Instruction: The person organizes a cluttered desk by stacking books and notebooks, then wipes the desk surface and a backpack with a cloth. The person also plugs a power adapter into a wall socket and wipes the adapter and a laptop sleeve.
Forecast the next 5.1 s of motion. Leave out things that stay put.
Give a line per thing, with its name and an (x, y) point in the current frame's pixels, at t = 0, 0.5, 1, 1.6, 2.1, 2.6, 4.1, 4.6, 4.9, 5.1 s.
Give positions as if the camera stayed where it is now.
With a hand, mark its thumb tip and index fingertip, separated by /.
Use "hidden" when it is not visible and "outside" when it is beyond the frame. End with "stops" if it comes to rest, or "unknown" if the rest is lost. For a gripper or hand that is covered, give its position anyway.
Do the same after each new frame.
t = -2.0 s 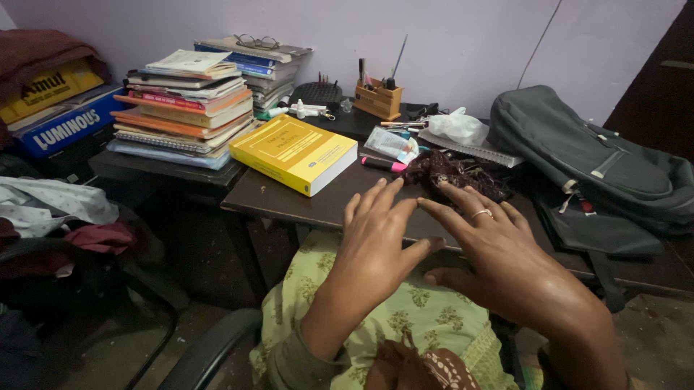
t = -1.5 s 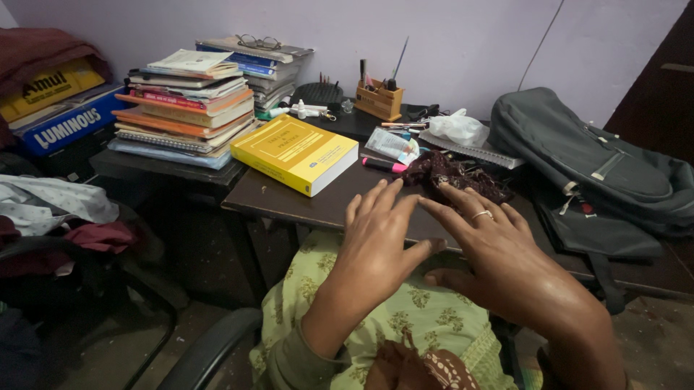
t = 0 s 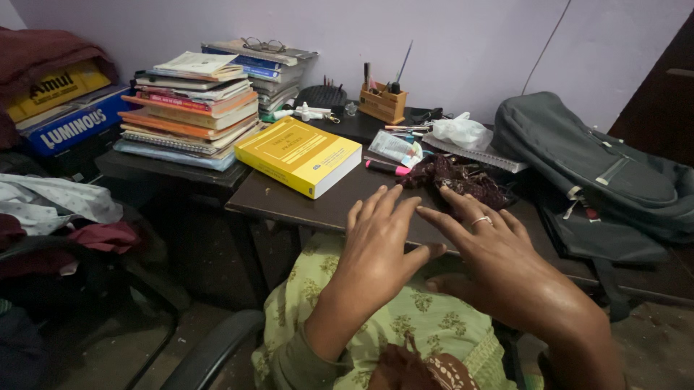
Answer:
thick yellow textbook: (298, 154) (298, 154) (298, 154) (298, 154) (298, 154) (298, 154) (279, 164) (285, 161) stops
maroon patterned cloth: (460, 179) (460, 179) (460, 179) (460, 179) (460, 179) (460, 179) (442, 173) (442, 166) stops
left hand: (437, 252)/(411, 198) (438, 251)/(414, 198) (437, 251)/(414, 200) (433, 247)/(428, 200) (418, 201)/(406, 167) (372, 155)/(364, 136) (342, 185)/(332, 171) (372, 178)/(363, 162) (376, 176)/(371, 169) (365, 176)/(368, 169)
right hand: (433, 296)/(423, 211) (433, 292)/(420, 205) (433, 285)/(423, 207) (430, 286)/(419, 216) (441, 256)/(439, 199) (403, 218)/(403, 173) (421, 174)/(424, 160) (416, 167)/(421, 153) (392, 176)/(393, 159) (371, 183)/(371, 159)

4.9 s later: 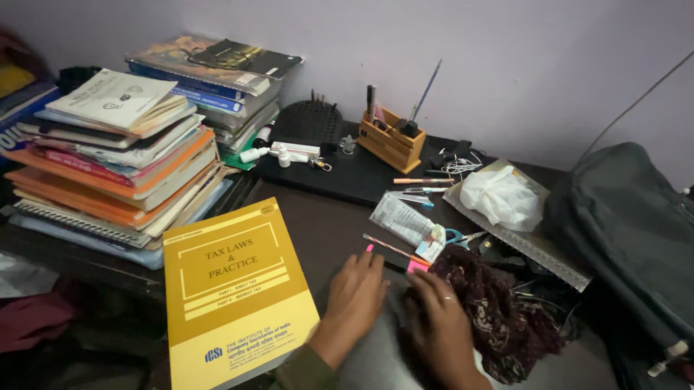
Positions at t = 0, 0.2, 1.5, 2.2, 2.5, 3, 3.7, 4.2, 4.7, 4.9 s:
thick yellow textbook: (239, 295) (239, 295) (231, 291) (158, 231) (45, 106) (98, 97) (92, 99) (99, 105) (77, 96) (86, 95)
eyeglasses: (236, 53) (236, 53) (236, 53) (236, 53) (236, 53) (236, 53) (229, 56) (273, 174) (264, 224) (272, 227)
left hand: (384, 287)/(378, 272) (368, 285)/(373, 270) (206, 279)/(188, 288) (126, 217)/(122, 197) (2, 108)/(3, 93) (84, 100)/(60, 101) (107, 95)/(115, 88) (111, 105)/(119, 91) (100, 109)/(24, 112) (101, 106)/(69, 123)
right hand: (409, 304)/(412, 276) (377, 310)/(378, 272) (296, 285)/(307, 264) (288, 234)/(266, 239) (223, 110)/(222, 111) (210, 100)/(221, 100) (231, 67)/(227, 52) (270, 173)/(273, 169) (283, 225)/(288, 211) (222, 184)/(236, 178)

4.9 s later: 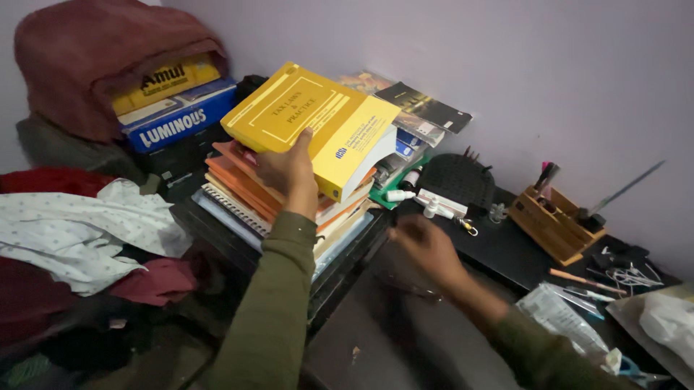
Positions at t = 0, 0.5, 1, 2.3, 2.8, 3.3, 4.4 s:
thick yellow textbook: (312, 125) (325, 55) (389, 79) (401, 87) stops
knotted white plastic bag: (669, 323) (669, 323) (669, 323) (669, 323) outside (682, 291) (586, 332)
blue spiral notebook: (644, 330) (644, 330) (644, 330) (644, 330) (644, 330) (650, 328) (651, 298)
left hand: (309, 131)/(273, 137) (322, 74)/(269, 56) (368, 86)/(338, 74) outside outside outside (651, 339)/(643, 329)
right hand: (390, 233)/(395, 226) (392, 111)/(381, 116) (429, 96)/(425, 120) outside outside outside outside

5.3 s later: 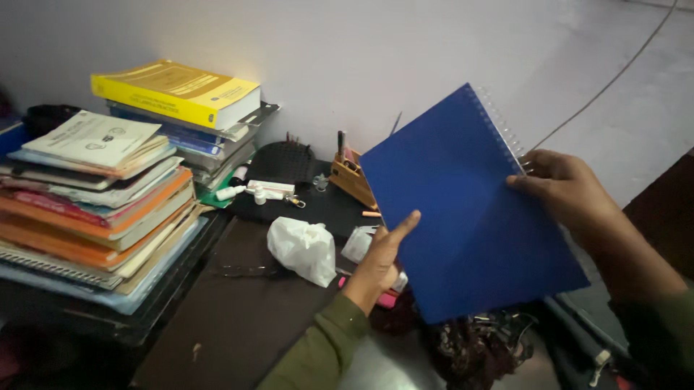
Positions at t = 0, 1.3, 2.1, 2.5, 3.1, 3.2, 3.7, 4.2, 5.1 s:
blue spiral notebook: (472, 206) (318, 321) (356, 340) (354, 342) (352, 340) (355, 344) (354, 345) (361, 350) (315, 298)
maroon patterned cloth: (466, 349) (427, 308) (454, 319) (485, 304) (521, 217) (517, 226) (439, 235) (305, 340) (388, 325)
left hand: (414, 218)/(418, 206) (259, 330)/(268, 312) (309, 334)/(317, 324) (306, 334)/(311, 319) (310, 331)/(314, 320) (312, 334)/(314, 318) (311, 333)/(319, 317) (286, 325)/(311, 323) (242, 297)/(280, 286)
right hand: (514, 177)/(518, 166) (428, 313)/(430, 300) (470, 353)/(480, 333) (546, 278)/(553, 281) (540, 224)/(548, 220) (520, 222)/(530, 214) (405, 248)/(411, 222) outside/(283, 344) (400, 362)/(383, 333)

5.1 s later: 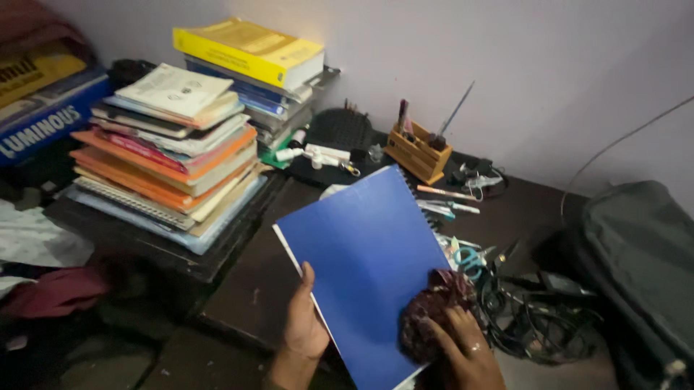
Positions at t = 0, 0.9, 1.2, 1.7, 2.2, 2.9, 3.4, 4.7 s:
eyeglasses: (300, 237) (300, 237) (300, 237) (300, 237) (300, 237) (300, 237) (300, 237) (290, 222)
blue spiral notebook: (369, 276) (272, 81) (277, 58) (270, 59) (270, 59) (270, 59) (257, 44) (265, 48)
maroon patterned cloth: (436, 314) (361, 164) (379, 196) (404, 251) (367, 286) (380, 284) stops
left hand: (305, 265)/(339, 259) (239, 31)/(195, 24) (295, 68)/(274, 54) (338, 200)/(333, 194) (304, 220)/(303, 202) (227, 116)/(219, 85) (232, 122)/(227, 102) (230, 120)/(240, 88)
right hand: (447, 353)/(433, 321) (361, 156)/(346, 121) (374, 169)/(365, 144) (409, 253)/(403, 221) (368, 283)/(350, 254) (289, 95)/(287, 59) (260, 69)/(252, 55) (298, 230)/(290, 212)

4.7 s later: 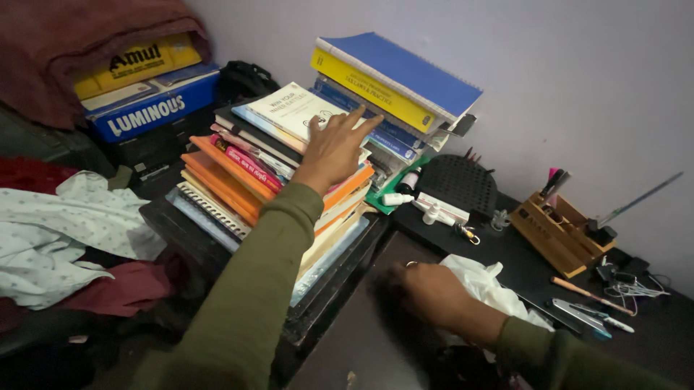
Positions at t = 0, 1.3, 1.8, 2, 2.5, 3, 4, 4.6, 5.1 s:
eyeglasses: (390, 280) (428, 68) stops
maroon patterned cloth: (466, 368) (466, 368) (466, 368) outside outside (468, 386) outside (444, 368) outside
left hand: (355, 151)/(378, 115) (358, 143)/(369, 104) (532, 316)/(540, 279) outside/(569, 352) outside/(561, 387) (540, 388)/(543, 360) outside outside outside
right hand: (407, 301)/(399, 274) (450, 120)/(466, 77) outside/(591, 384) outside outside outside/(503, 387) outside outside outside

